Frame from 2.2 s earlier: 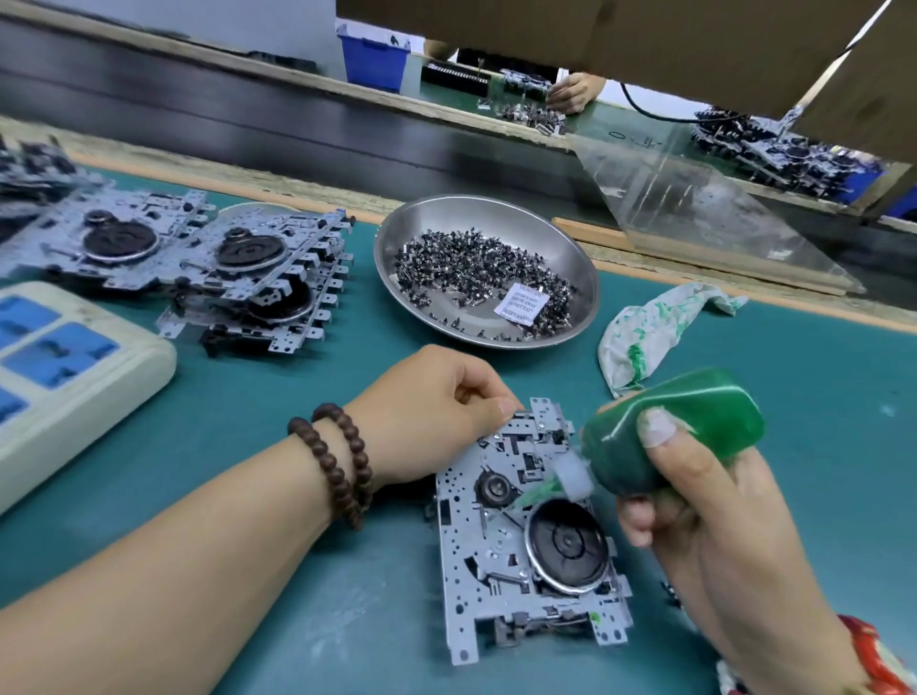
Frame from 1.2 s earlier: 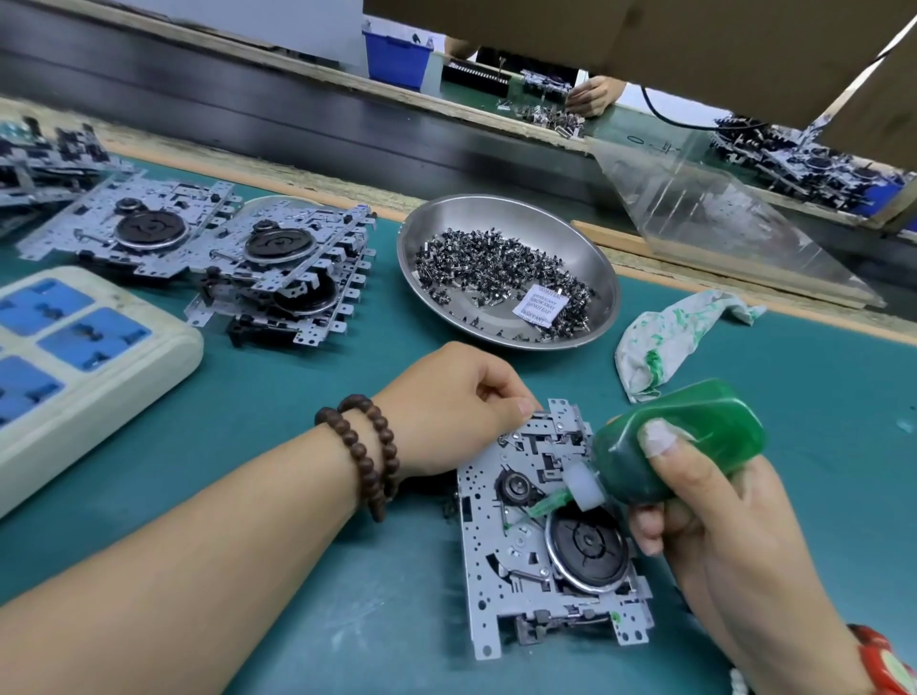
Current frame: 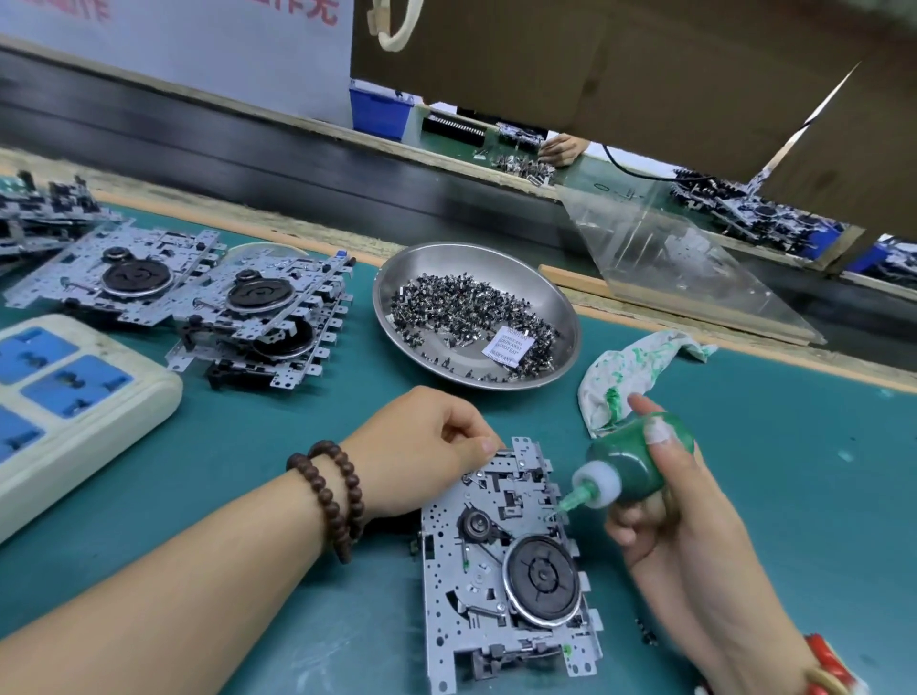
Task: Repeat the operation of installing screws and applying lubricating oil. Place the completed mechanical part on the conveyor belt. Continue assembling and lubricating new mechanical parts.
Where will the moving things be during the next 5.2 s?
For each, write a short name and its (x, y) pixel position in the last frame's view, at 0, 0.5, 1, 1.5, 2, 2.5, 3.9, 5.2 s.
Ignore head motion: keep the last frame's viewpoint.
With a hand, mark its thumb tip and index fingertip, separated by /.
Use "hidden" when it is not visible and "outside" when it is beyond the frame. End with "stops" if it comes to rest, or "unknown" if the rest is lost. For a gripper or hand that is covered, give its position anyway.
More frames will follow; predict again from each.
green squeeze bottle of oil: (632, 461) (633, 445) (630, 437) hidden hidden hidden (644, 453) (644, 453)
metal cassette mechanism with black flywheel: (507, 565) (496, 544) (498, 489) (590, 364) (758, 286) (681, 252) (626, 228) (626, 228)
metal cassette mechanism with black flywheel: (266, 291) (266, 291) (266, 291) (266, 291) (266, 291) (266, 291) (266, 291) (288, 301)
left hand: (502, 435)/(504, 453) (501, 430)/(510, 446) (494, 433)/(509, 452) (606, 256)/(660, 274) (791, 127)/(785, 140) (644, 258)/(645, 241) (522, 246)/(557, 253) (335, 302)/(254, 207)
right hand: (646, 438)/(605, 399) (652, 417)/(567, 426) (580, 479)/(611, 439) unknown

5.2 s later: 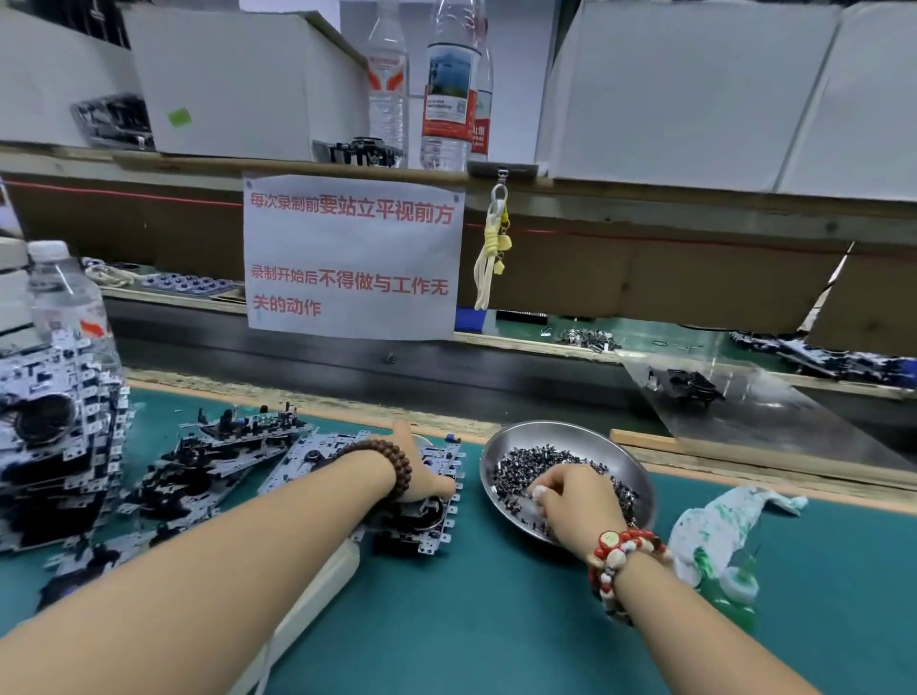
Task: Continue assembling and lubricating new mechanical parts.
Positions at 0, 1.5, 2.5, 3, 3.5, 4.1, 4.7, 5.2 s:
metal cassette mechanism with black flywheel: (418, 480) (562, 650) (562, 662) (561, 665) (561, 668) (559, 671) (560, 666) (558, 676)
left hand: (455, 480)/(397, 414) (586, 647)/(510, 525) (567, 561)/(575, 564) (567, 564)/(574, 570) (573, 572)/(573, 583) (570, 578)/(573, 589) (567, 587)/(584, 591) (540, 557)/(556, 565)
right hand: (539, 485)/(527, 497) (588, 583)/(594, 589) (574, 586)/(573, 588) (571, 587)/(572, 593) (569, 582)/(568, 587) (573, 596)/(566, 581) (571, 589)/(574, 577) (597, 602)/(596, 601)

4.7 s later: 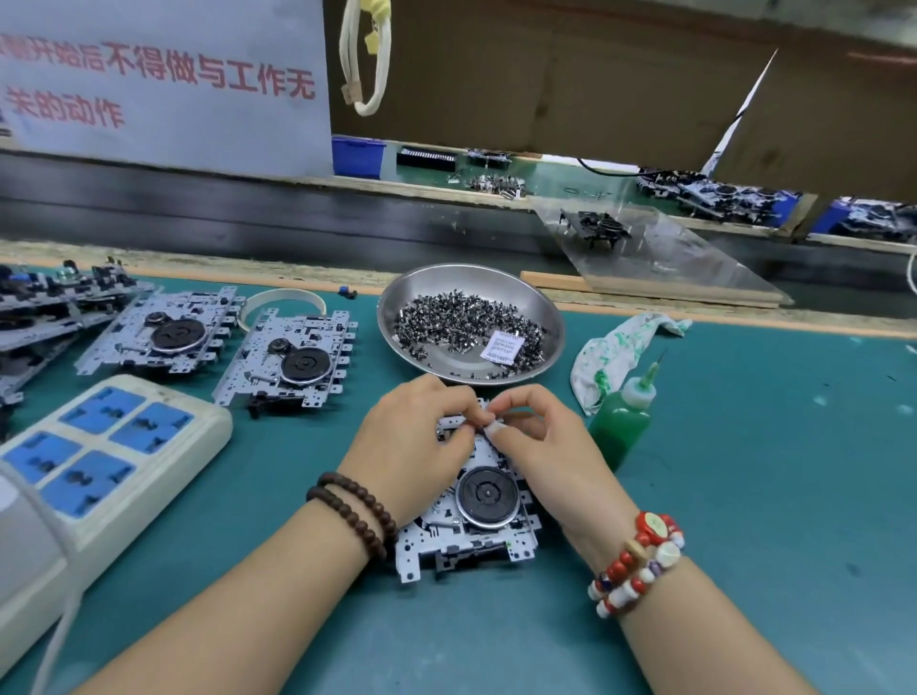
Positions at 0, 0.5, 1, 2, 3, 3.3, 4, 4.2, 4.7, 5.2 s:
green squeeze bottle of oil: (622, 421) (622, 421) (622, 421) (622, 421) (674, 368) (655, 375) (651, 381) stops
metal cassette mechanism with black flywheel: (468, 492) (466, 500) (485, 509) (537, 501) (547, 496) stops
left hand: (475, 420)/(492, 422) (446, 397)/(463, 401) (462, 406)/(473, 418) (503, 415)/(502, 437) (505, 413)/(501, 442) (505, 413)/(506, 435) stops
right hand: (479, 423)/(482, 411) (505, 429)/(503, 426) (578, 429)/(568, 425) (617, 466)/(645, 379) (654, 369)/(663, 352) (662, 367)/(634, 360) (652, 374)/(636, 363) (649, 375)/(635, 365) (651, 376)/(637, 367) (651, 376)/(641, 370)

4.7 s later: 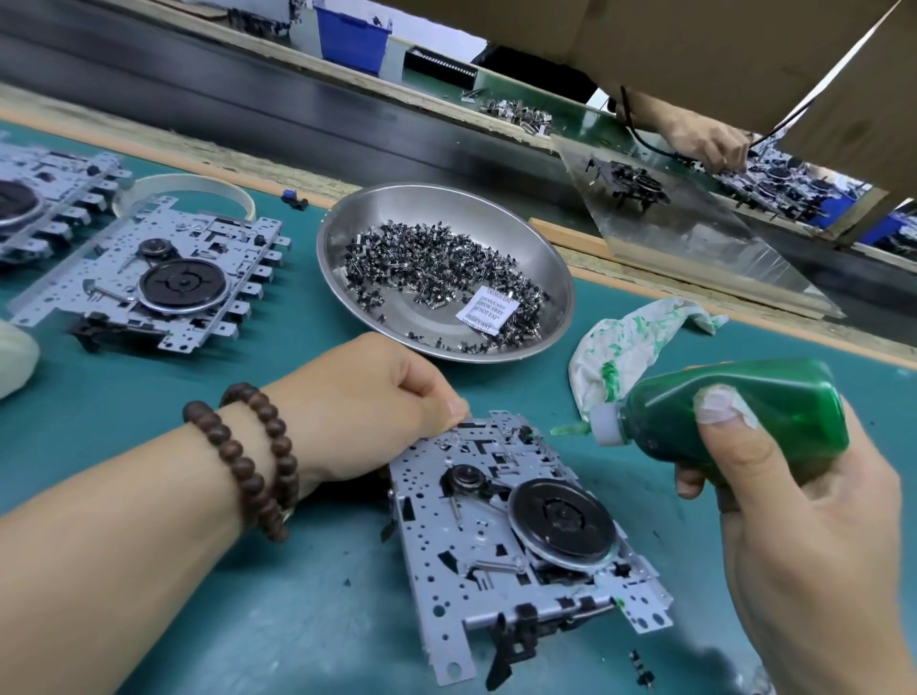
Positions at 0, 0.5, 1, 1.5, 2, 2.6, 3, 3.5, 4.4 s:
green squeeze bottle of oil: (724, 413) (724, 419) (724, 420) (727, 420) (729, 421) (731, 421) (757, 412) (693, 445) (609, 465)
metal cassette mechanism with black flywheel: (520, 535) (521, 536) (519, 536) (518, 536) (518, 536) (517, 535) (512, 538) (484, 553) (504, 551)
right hand: (746, 405)/(702, 378) (746, 405)/(711, 384) (743, 403)/(708, 379) (743, 405)/(713, 380) (747, 407)/(715, 382) (743, 404)/(712, 379) (768, 390)/(717, 378) (733, 433)/(656, 427) (685, 476)/(592, 427)

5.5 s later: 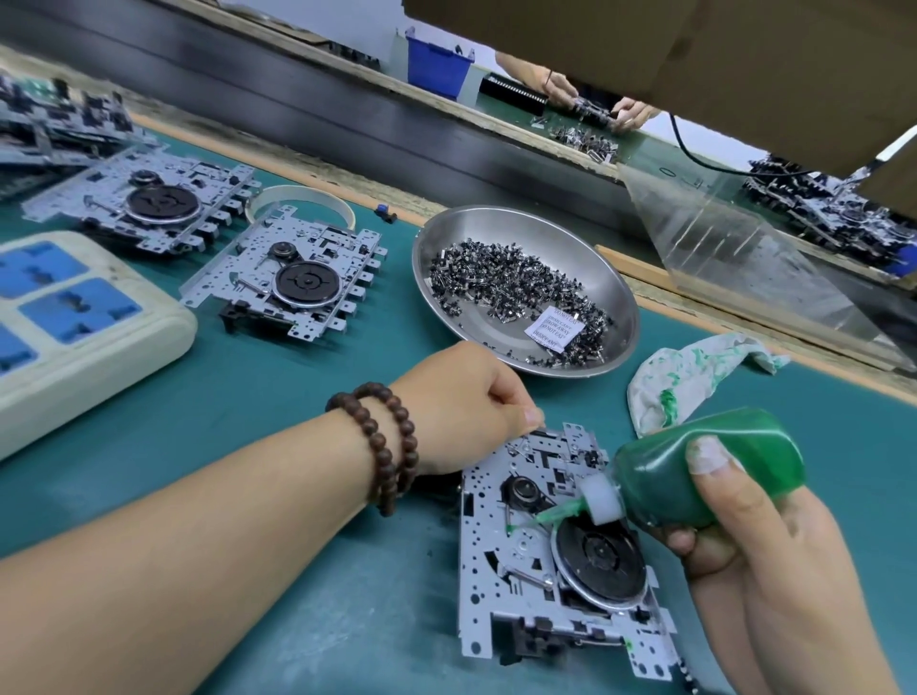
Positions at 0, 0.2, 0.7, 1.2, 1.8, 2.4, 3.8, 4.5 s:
green squeeze bottle of oil: (699, 469) (700, 470) (717, 466) (812, 452) (731, 475) (786, 489) stops
metal cassette mechanism with black flywheel: (559, 547) (557, 548) (553, 546) (522, 539) (524, 465) (672, 248) (711, 246) (674, 175)
left hand: (547, 405)/(538, 431) (545, 404)/(538, 428) (545, 401)/(535, 428) (544, 408)/(549, 437) (568, 345)/(577, 377) (776, 53)/(785, 90) (721, 210)/(676, 207) (688, 164)/(658, 152)
right hand: (722, 490)/(669, 451) (673, 456)/(677, 452) (701, 457)/(680, 451) (836, 427)/(735, 417) (652, 518)/(689, 444) outside/(900, 304) (779, 239)/(763, 256) (777, 177)/(833, 211)

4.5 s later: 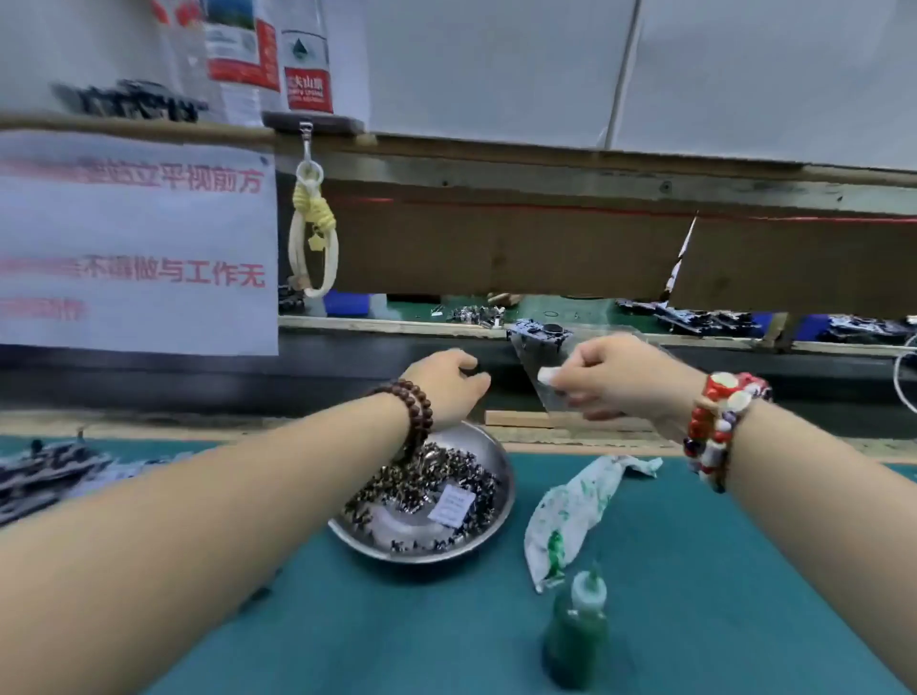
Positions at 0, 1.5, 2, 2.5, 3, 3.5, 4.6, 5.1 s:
metal cassette mechanism with black flywheel: hidden (292, 543) (320, 602) (358, 682) (383, 689) (386, 689) outside outside
thin white tape ring: hidden (228, 494) (247, 540) (272, 598) (272, 598) (272, 598) (274, 598) hidden
left hand: (488, 368)/(477, 356) (327, 564)/(284, 481) unknown

